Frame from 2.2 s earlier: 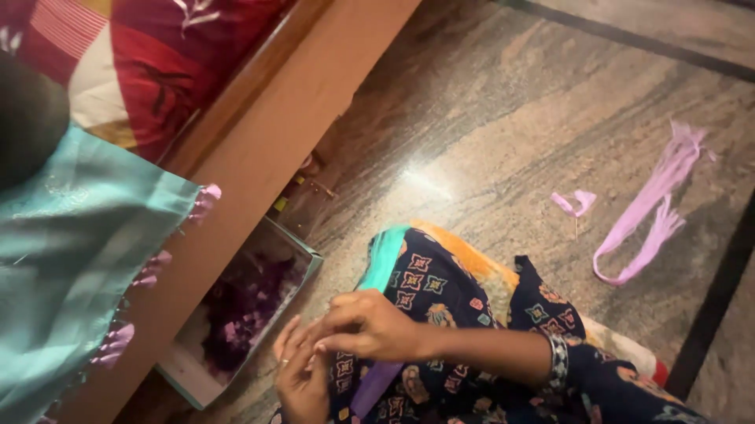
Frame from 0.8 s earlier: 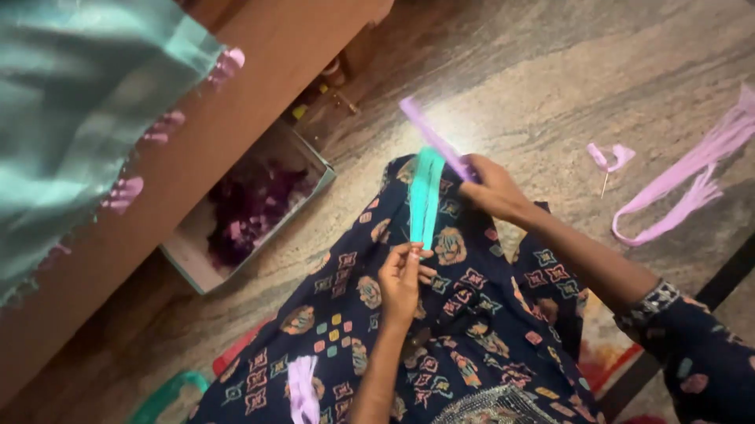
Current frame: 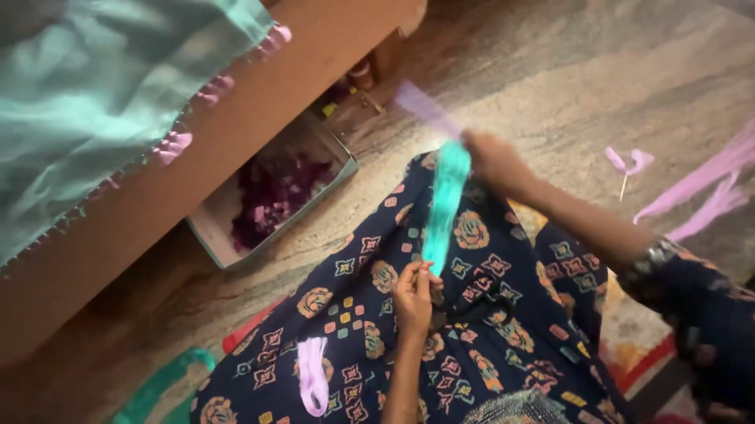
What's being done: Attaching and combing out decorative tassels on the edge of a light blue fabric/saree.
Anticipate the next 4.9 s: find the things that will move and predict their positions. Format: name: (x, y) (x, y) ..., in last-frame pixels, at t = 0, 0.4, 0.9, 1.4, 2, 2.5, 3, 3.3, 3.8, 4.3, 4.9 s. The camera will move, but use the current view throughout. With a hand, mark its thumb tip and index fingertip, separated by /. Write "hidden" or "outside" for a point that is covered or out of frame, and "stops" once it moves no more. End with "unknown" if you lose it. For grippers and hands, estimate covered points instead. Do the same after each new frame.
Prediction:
purple plastic comb: (439, 120) (416, 147) (427, 184) (468, 100) (499, 131) (473, 137) (470, 142) (473, 128) (464, 133) (453, 137) (466, 134)
left hand: (425, 267)/(433, 264) (399, 267)/(395, 253) (409, 268)/(411, 260) (412, 263)/(412, 255) (409, 269)/(412, 260) (409, 268)/(412, 260) (408, 269)/(405, 254) (399, 269)/(389, 248) (398, 273)/(386, 252) (395, 275)/(385, 256) (400, 274)/(395, 261)
right hand: (471, 139)/(475, 135) (464, 147)/(459, 135) (469, 199)/(447, 182) (492, 131)/(485, 108) (490, 142)/(511, 135) (479, 154)/(487, 146) (478, 162)/(481, 161) (470, 158)/(474, 154) (470, 152)/(471, 142) (463, 146)/(468, 137) (467, 151)/(472, 137)

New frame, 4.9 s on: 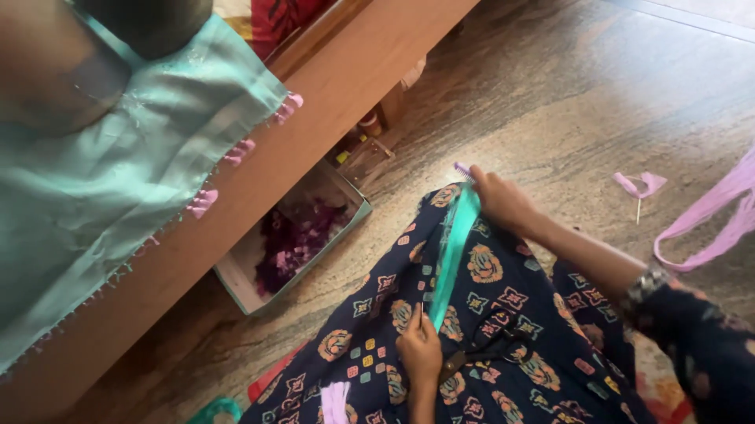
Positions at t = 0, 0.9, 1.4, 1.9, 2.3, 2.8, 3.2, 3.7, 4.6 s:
purple plastic comb: (467, 174) hidden hidden (499, 225) (520, 214) (523, 203) (525, 224) (529, 253) (488, 219)
teal thread bundle on a needle: (453, 253) (449, 256) (449, 253) (451, 250) (451, 251) (453, 246) (451, 248) (445, 252) (438, 249)
right hand: (472, 189)/(474, 176) (491, 199)/(461, 182) (485, 195)/(466, 161) (475, 231)/(437, 218) (482, 206)/(463, 173) (483, 200)/(461, 166) (482, 198)/(458, 176) (478, 235)/(453, 186) (473, 243)/(460, 219)

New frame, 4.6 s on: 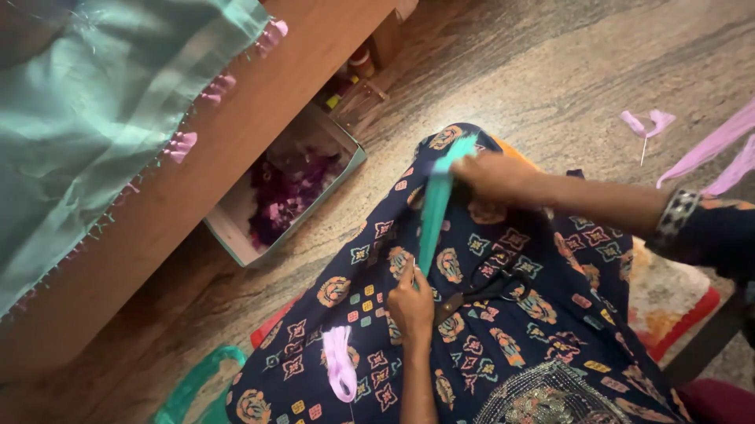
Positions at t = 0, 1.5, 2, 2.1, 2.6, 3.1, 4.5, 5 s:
purple plastic comb: (490, 174) (483, 185) (455, 165) (461, 137) (465, 148) (461, 158) (450, 136) (508, 170)
right hand: (472, 200)/(460, 174) (471, 207)/(453, 189) (474, 173)/(465, 162) (481, 160)/(475, 143) (485, 165)/(480, 153) (479, 167)/(473, 159) (473, 155)/(468, 142) (479, 188)/(466, 172)

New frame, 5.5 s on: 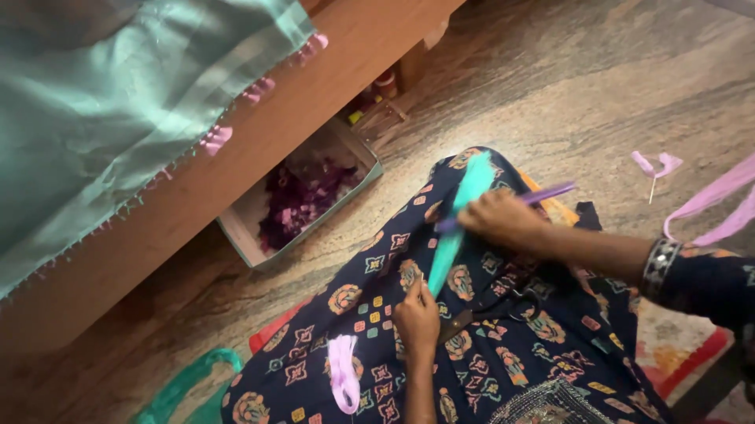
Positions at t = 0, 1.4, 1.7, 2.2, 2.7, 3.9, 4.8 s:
purple plastic comb: (510, 205) (525, 120) (448, 260) (532, 145) (509, 202) (542, 165) (468, 325)
teal thread bundle on a needle: (455, 224) (457, 234) (457, 233) (462, 232) (462, 234) (467, 240) (413, 204)
left hand: (423, 285)/(420, 275) (423, 298)/(416, 284) (425, 300)/(417, 285) (431, 302)/(421, 283) (433, 301)/(423, 286) (432, 305)/(425, 288) (425, 211)/(428, 211)
right hand: (482, 223)/(466, 209) (526, 157)/(521, 160) (500, 251)/(477, 237) (542, 175)/(548, 171) (560, 208)/(541, 197) (571, 194)/(569, 188) (402, 112)/(400, 118)

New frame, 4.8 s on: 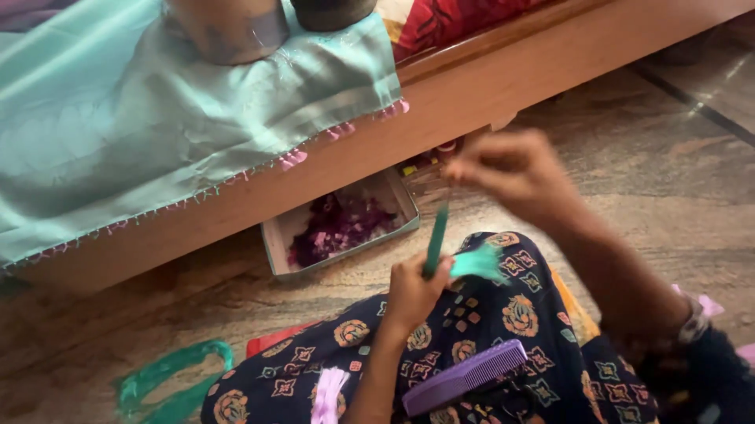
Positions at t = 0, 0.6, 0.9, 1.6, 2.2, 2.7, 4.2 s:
teal thread bundle on a needle: (441, 252) (476, 233) (459, 265) (440, 220) (463, 185) (430, 203) (455, 191)
left hand: (448, 261)/(451, 262) (422, 231)/(423, 203) (445, 199)/(442, 190) (448, 276)/(456, 284) (395, 219)/(400, 200) (405, 148)/(406, 147) (428, 266)/(429, 261)
right hand: (455, 174)/(451, 177) (461, 127)/(457, 132) (440, 143)/(438, 147) (402, 86)/(398, 88) (417, 72)/(409, 66) (394, 102)/(392, 104) (443, 65)/(437, 71)

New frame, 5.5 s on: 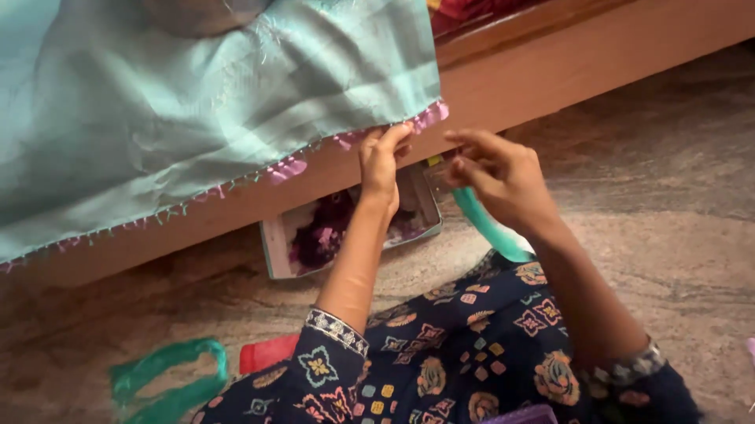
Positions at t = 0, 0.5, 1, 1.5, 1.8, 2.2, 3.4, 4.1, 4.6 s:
teal thread bundle on a needle: (486, 226) (453, 203) (451, 217) (447, 223) (444, 224) (445, 225) (410, 230) (428, 214) (419, 214)
left hand: (403, 125)/(407, 125) (405, 133)/(408, 133) (402, 140)/(406, 139) (403, 151)/(404, 152) (404, 152)/(405, 154) (403, 153)/(406, 154) (401, 156)/(402, 156) (391, 150)/(392, 130) (399, 144)/(412, 140)
right hand: (457, 165)/(447, 146) (429, 133)/(428, 127) (423, 134)/(425, 126) (417, 145)/(426, 145) (417, 148)/(424, 148) (418, 149)/(426, 148) (406, 159)/(412, 146) (405, 138)/(404, 139) (390, 128)/(392, 120)

